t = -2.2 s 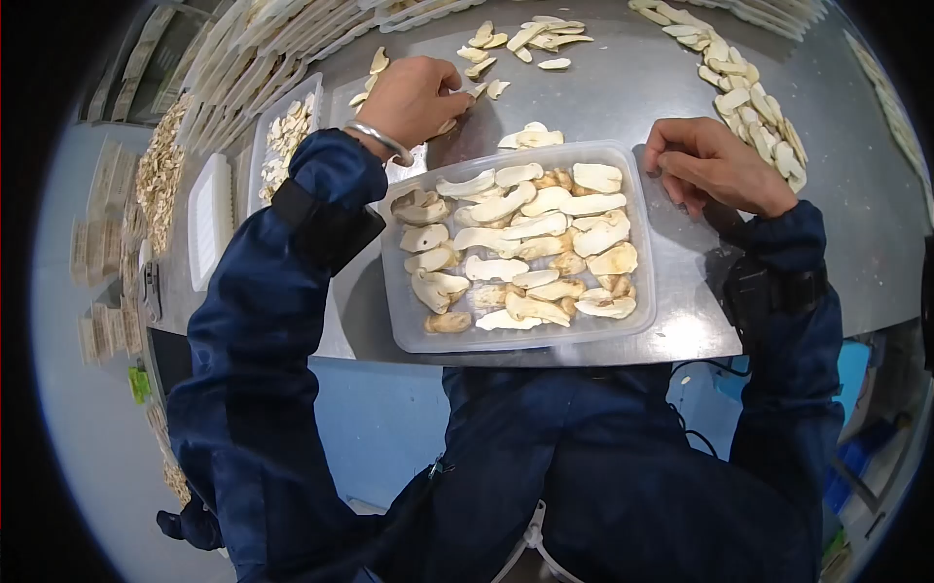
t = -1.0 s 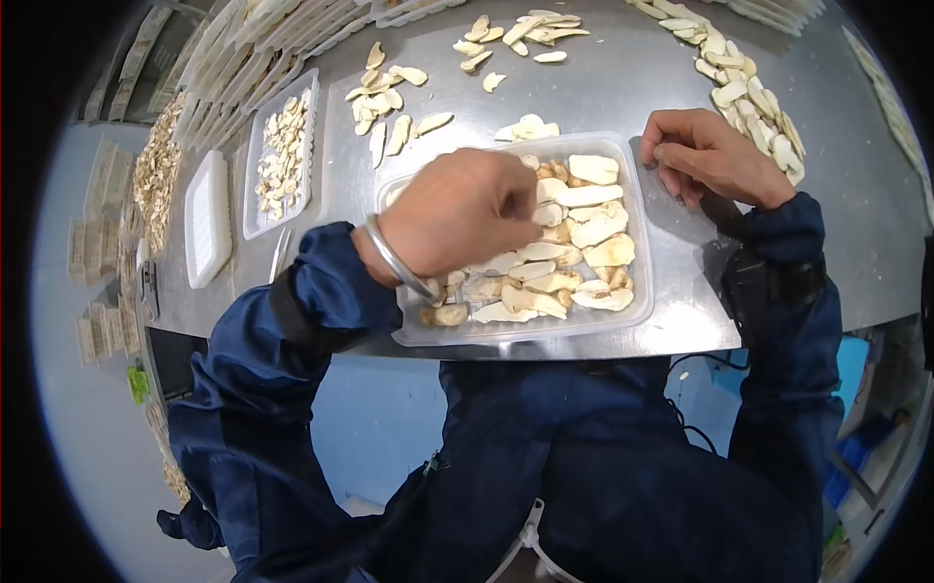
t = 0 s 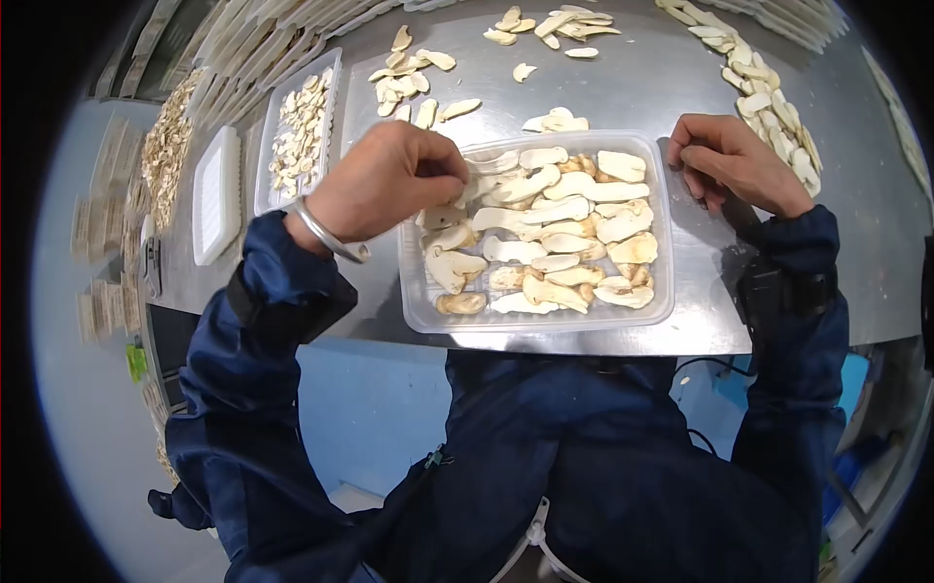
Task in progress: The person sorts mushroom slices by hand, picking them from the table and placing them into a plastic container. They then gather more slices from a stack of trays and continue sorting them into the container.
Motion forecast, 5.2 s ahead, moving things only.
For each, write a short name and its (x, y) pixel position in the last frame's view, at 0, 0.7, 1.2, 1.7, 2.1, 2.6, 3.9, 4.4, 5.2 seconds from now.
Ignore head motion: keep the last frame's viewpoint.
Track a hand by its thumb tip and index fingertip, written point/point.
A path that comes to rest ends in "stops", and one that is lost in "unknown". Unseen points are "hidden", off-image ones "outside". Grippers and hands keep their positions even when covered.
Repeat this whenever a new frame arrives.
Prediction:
tapered cream mushroom slice: (460, 108) (462, 108) (434, 160) (439, 191) stops
oblong cream mushroom slice: (425, 115) (425, 115) (425, 115) (425, 115) (426, 115) (426, 194) (452, 236) (458, 236) (441, 233)
left hand: (454, 188)/(460, 185) (452, 109)/(446, 95) (409, 159)/(414, 157) (420, 211)/(420, 202) (414, 127)/(398, 121) (396, 190)/(407, 185) (407, 268)/(446, 238) (418, 258)/(448, 240) (373, 156)/(361, 160)

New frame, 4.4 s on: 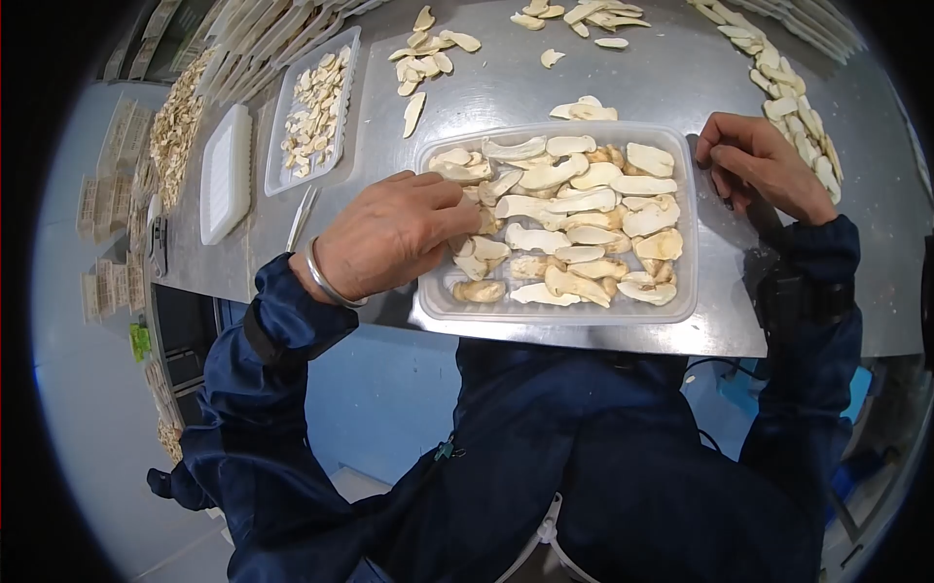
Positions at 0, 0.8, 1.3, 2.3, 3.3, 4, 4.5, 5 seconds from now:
oblong cream mushroom slice: (480, 222) (459, 219) stops
long pale mushroom slice: (413, 114) (413, 114) (422, 108) (462, 240) stops
small narrow mushroom slice: hidden (404, 89) (404, 89) (404, 89) hidden (444, 265) stops
left hand: (437, 243)/(470, 225) (392, 135)/(379, 140) (411, 122)/(404, 119) (337, 139)/(340, 126) (423, 108)/(418, 102) (432, 268)/(437, 255) (367, 107)/(372, 93) (406, 96)/(405, 88)
right hand: (716, 150)/(708, 162) (717, 158)/(706, 166) (792, 247)/(787, 239) (783, 254)/(781, 249) stops

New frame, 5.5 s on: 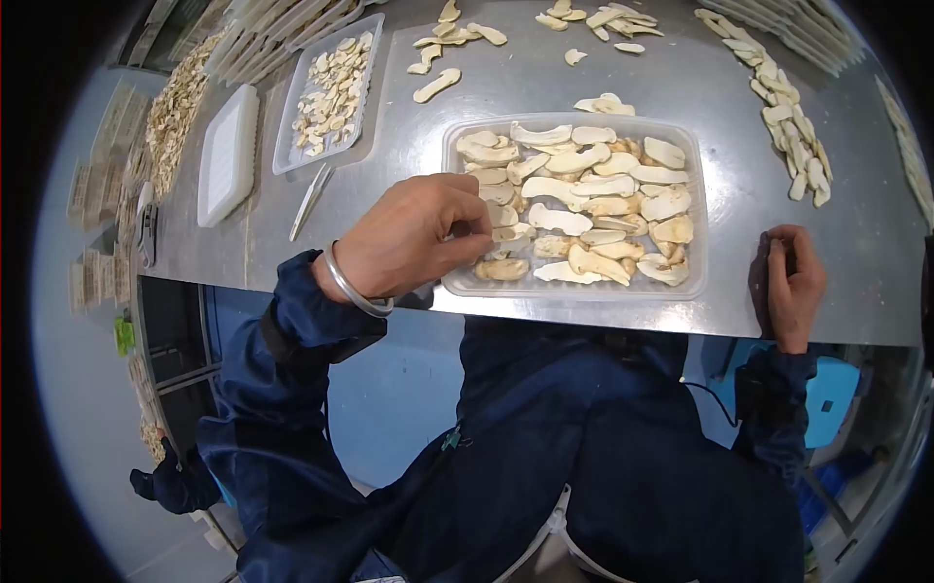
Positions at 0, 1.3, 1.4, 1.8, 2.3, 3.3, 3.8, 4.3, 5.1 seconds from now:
long tan mushroom slice: (436, 85) (472, 111) (526, 214) (541, 269) stops
club-shaped mushroom slice: (489, 34) (489, 34) (489, 34) (489, 34) (489, 34) (510, 70) (509, 76) (557, 220) (556, 214)
left hand: (480, 246)/(474, 239) (428, 118)/(440, 110) (482, 214)/(495, 208) (512, 267)/(520, 257) (477, 30)/(490, 17) (495, 78)/(481, 68) (498, 81)/(492, 66) (537, 208)/(540, 205) (462, 37)/(457, 26)

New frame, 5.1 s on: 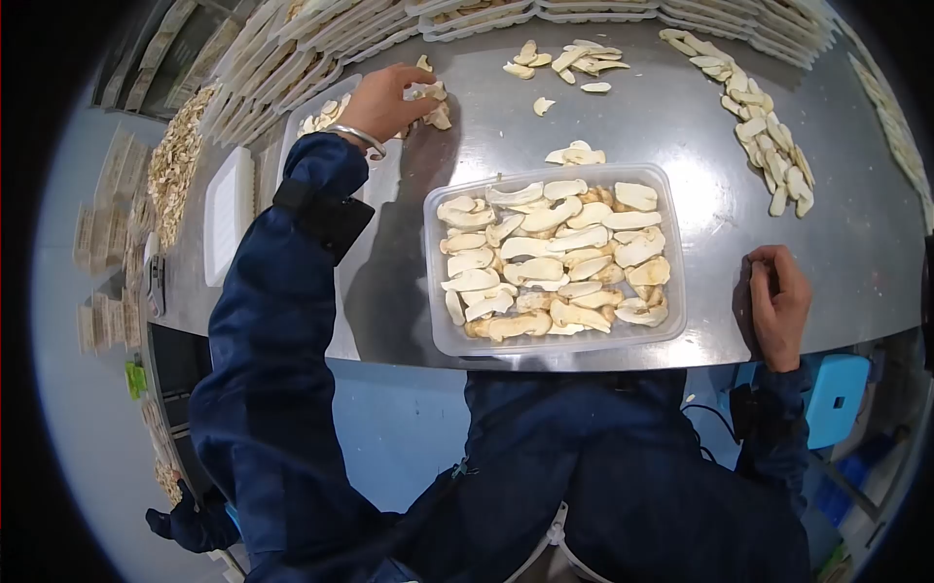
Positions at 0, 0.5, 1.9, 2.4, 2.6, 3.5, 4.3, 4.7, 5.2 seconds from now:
broad cream mushroom slice: (429, 92) (409, 77) (469, 318) stops
flat pale mushroom slice: (438, 118) (438, 118) (438, 118) (437, 132) (432, 127) (531, 294) stops
small rounded mushroom slice: (435, 116) (435, 116) (435, 116) (435, 116) (435, 116) (435, 116) (424, 132) (481, 149) (564, 221)
left hand: (433, 99)/(428, 87) (407, 75)/(405, 67) (424, 265)/(421, 259) (429, 135)/(435, 122) (431, 131)/(435, 119) (442, 165)/(448, 151) (423, 136)/(411, 126) (476, 160)/(488, 138) (634, 295)/(650, 283)

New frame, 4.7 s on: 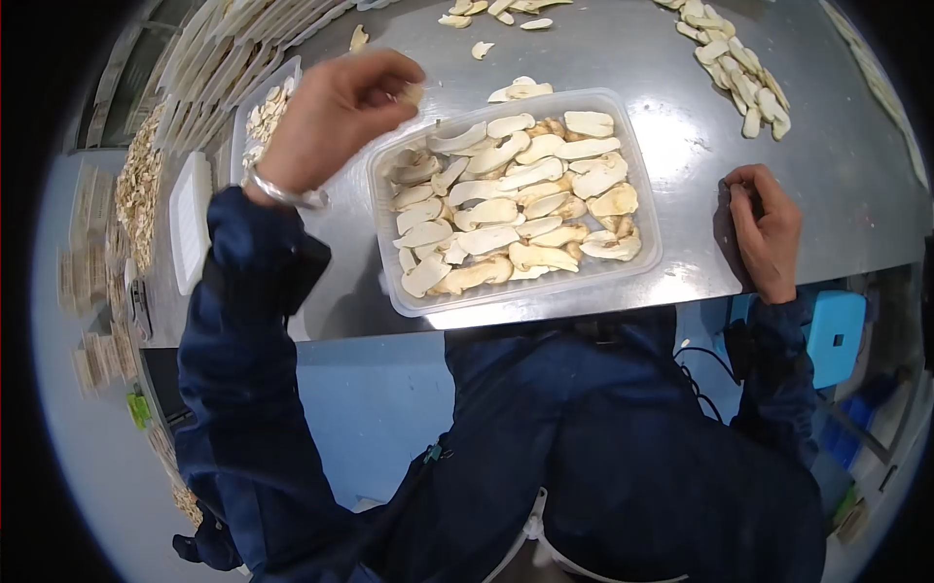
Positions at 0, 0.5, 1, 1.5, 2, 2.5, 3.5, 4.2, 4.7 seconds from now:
small rounded mushroom slice: (410, 95) (504, 151) (597, 225) stops
small mushroom cap fragment: (480, 50) (480, 50) (480, 50) (480, 50) (490, 53) (531, 90) hidden hidden hidden
thin cream mushroom slice: (528, 90) (528, 90) (528, 90) (528, 90) (528, 90) (530, 91) (533, 91) (559, 104) (549, 117)
left hand: (409, 108)/(419, 84) (599, 225)/(614, 209) (584, 222)/(588, 210) (587, 196)/(586, 183) (486, 57)/(472, 51) (522, 81)/(521, 78) (520, 88)/(520, 74) (547, 98)/(537, 98) (503, 70)/(488, 63)

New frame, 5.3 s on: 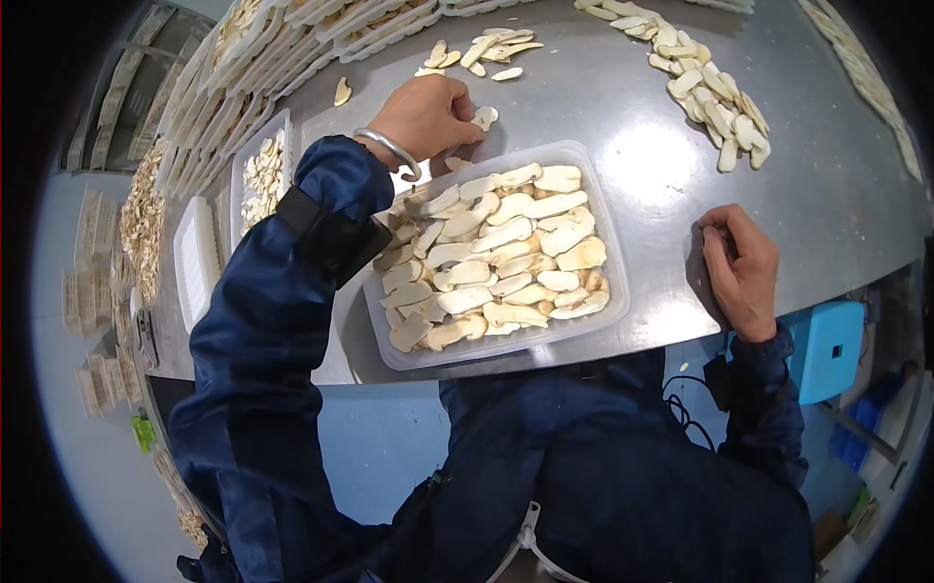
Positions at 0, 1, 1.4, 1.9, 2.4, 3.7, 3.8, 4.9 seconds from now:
wide-capped mushroom slice: (483, 118) (560, 169) (563, 166) (554, 176) stops
small oval mushroom slice: (506, 73) (506, 73) (506, 73) (506, 73) (513, 70) (433, 240) (434, 239) (436, 222)
left hand: (476, 135)/(453, 125) (535, 157)/(523, 155) (553, 177)/(536, 166) (535, 128)/(535, 122) (512, 77)/(503, 67) (415, 228)/(414, 221) (415, 227)/(415, 219) (318, 191)/(327, 178)

